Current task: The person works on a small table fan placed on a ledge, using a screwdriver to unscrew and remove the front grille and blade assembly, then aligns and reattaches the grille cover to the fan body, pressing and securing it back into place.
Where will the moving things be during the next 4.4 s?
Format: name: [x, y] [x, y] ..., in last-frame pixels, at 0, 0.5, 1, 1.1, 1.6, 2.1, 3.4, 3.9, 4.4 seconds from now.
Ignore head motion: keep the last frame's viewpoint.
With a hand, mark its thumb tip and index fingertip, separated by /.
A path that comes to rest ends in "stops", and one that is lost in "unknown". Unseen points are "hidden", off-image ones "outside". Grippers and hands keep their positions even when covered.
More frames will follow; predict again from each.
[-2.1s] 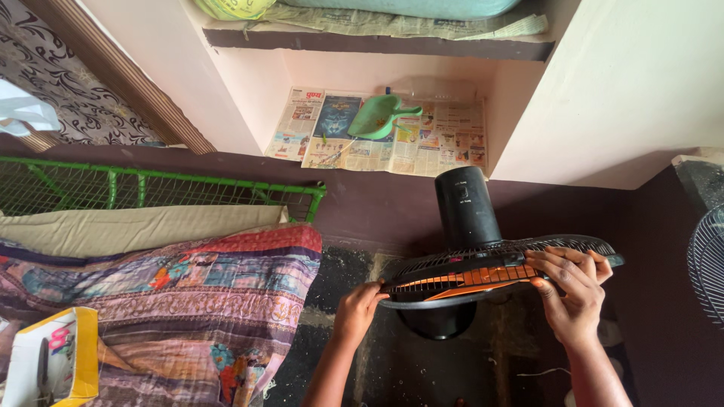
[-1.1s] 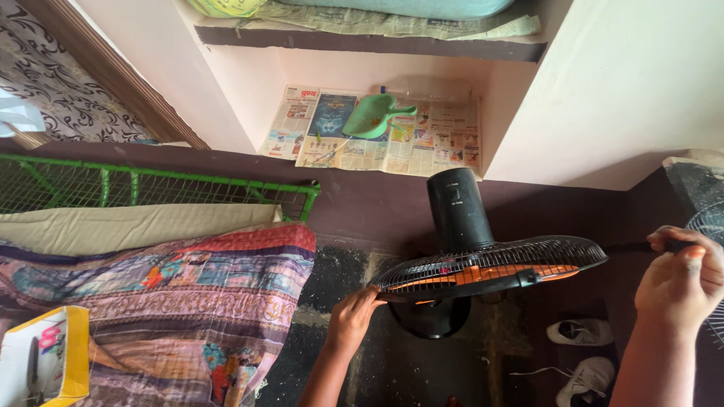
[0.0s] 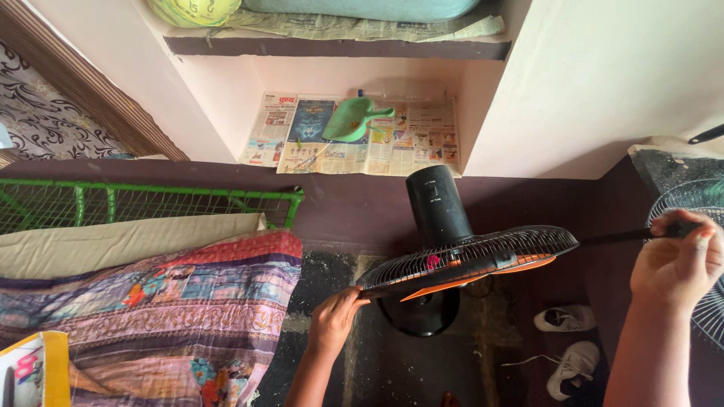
black plastic grille retaining ring: [492, 268] [487, 267] [484, 270] [480, 271] [465, 276] [462, 278] [465, 276] [463, 275] [459, 275]
right hand: [703, 236]/[678, 236] [664, 223]/[644, 219] [666, 221]/[643, 215] [646, 221]/[622, 212] [545, 245]/[538, 232] [536, 261]/[532, 244] [522, 291]/[523, 258] [518, 278]/[519, 261] [518, 277]/[522, 260]

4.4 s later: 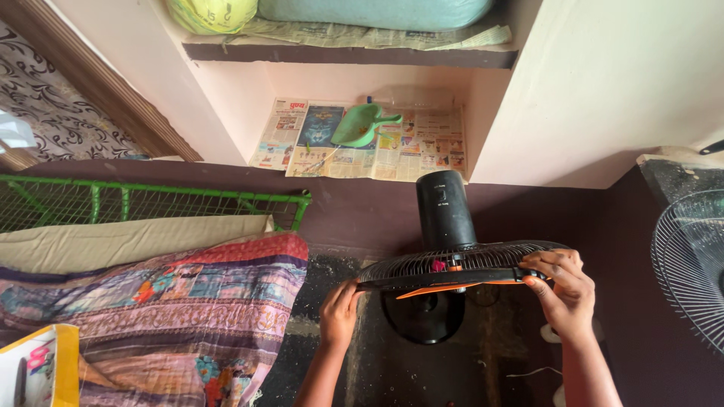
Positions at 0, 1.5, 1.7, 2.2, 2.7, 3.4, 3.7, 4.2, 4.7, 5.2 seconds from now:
left hand: [359, 290]/[355, 279] [366, 280]/[362, 282] [364, 279]/[360, 282] [366, 280]/[364, 280] [368, 282]/[367, 283] [360, 289]/[355, 281] [356, 291]/[352, 279] [357, 287]/[354, 280] [358, 289]/[355, 277] [493, 276]/[504, 252]

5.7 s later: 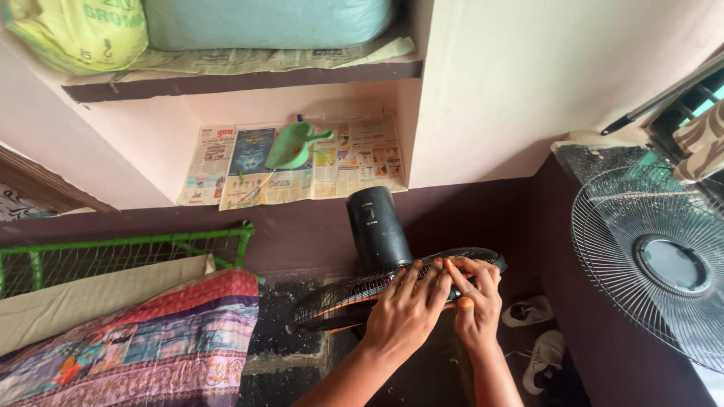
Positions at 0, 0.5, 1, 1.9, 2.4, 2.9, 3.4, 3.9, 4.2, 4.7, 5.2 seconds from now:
black plastic grille retaining ring: [398, 301] [400, 297] [401, 300] [399, 309] [402, 309] [405, 307] [404, 305] [402, 298] [404, 293] [414, 291] [419, 284]
left hand: [441, 296]/[441, 268] [454, 293]/[445, 271] [460, 293]/[446, 274] [463, 299]/[448, 279] [467, 300]/[452, 278] [468, 301]/[453, 279] [466, 292]/[451, 272] [466, 292]/[451, 272] [463, 284]/[453, 267] [475, 279]/[459, 260] [473, 269]/[456, 254]
right hand: [459, 296]/[447, 262] [487, 292]/[465, 249] [503, 264]/[496, 248] [493, 264]/[489, 252] [497, 268]/[486, 255] [489, 269]/[488, 258] [487, 264]/[487, 260] [479, 265]/[479, 255] [430, 281]/[424, 274] [450, 284]/[438, 264] [447, 286]/[429, 267]

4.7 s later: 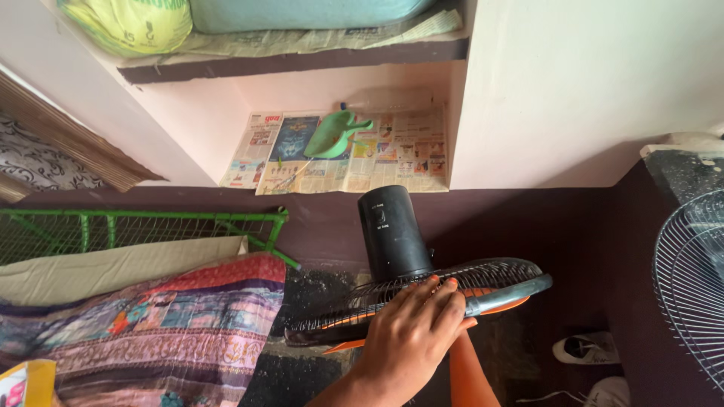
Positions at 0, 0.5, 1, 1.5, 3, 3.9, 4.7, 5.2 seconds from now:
black fan with orange blades: [407, 286] [403, 289] [400, 288] [394, 290] [382, 302] [382, 301] [442, 299] [451, 288]
black plastic grille retaining ring: [419, 313] [420, 309] [416, 310] [408, 314] [400, 335] [395, 326] [448, 310] [454, 295]
left hand: [474, 323]/[456, 296] [472, 310]/[452, 288] [472, 310]/[452, 287] [468, 319]/[448, 294] [461, 325]/[453, 298] [451, 319]/[454, 302] [446, 308]/[452, 294] [447, 296]/[448, 282]
right hand: [474, 305]/[463, 281] [463, 311]/[444, 286] [474, 315]/[449, 289] [514, 306]/[519, 294] [479, 321]/[476, 298] [478, 323]/[496, 270] outside outside

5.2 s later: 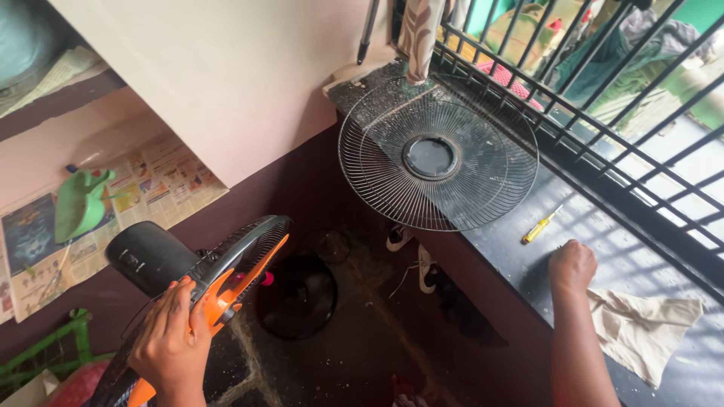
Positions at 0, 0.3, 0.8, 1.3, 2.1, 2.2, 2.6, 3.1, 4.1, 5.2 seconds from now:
black fan with orange blades: [195, 285] [193, 282] [192, 282] [188, 287] [153, 319] [150, 321] [156, 320] [169, 317] [174, 315] [160, 323]
black plastic grille retaining ring: [201, 288] [198, 286] [197, 284] [198, 295] [176, 326] [173, 327] [176, 327] [191, 324] [195, 321] [184, 328]
small metal screw: [555, 230] [557, 238] [560, 251] [479, 280] [285, 349] [287, 347] [291, 323] [242, 259] [241, 270] hidden
left hand: [197, 293]/[187, 282] [192, 292]/[183, 280] [195, 290]/[186, 280] [212, 281]/[207, 269] [210, 290]/[201, 284] [213, 292]/[201, 283] [217, 291]/[205, 281] [218, 295]/[203, 283] [207, 293]/[206, 285] [187, 326]/[183, 317]
right hand: [563, 244]/[566, 249] [570, 247]/[565, 245] [559, 248]/[564, 248] [506, 258]/[498, 259] [294, 341]/[280, 337] [295, 338]/[284, 337] [297, 313]/[296, 318] [250, 252]/[255, 258] [250, 274]/[242, 257] [231, 299]/[226, 263]

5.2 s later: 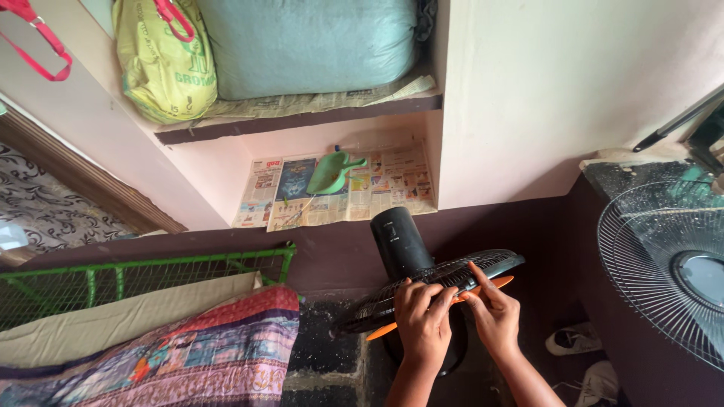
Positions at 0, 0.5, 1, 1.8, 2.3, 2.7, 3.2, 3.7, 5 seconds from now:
left hand: [451, 296]/[453, 287] [451, 297]/[456, 282] [450, 299]/[459, 284] [463, 294]/[458, 294] [468, 292]/[458, 289] [397, 317]/[386, 288] [354, 333]/[353, 317] [372, 328]/[359, 319] [458, 294]/[455, 295]
right hand: [463, 294]/[475, 264] [465, 294]/[473, 262] [467, 296]/[476, 267] [470, 297]/[472, 271] [469, 293]/[467, 275] [469, 292]/[468, 276] [470, 294]/[467, 278] [468, 294]/[467, 278] [466, 293]/[461, 276]

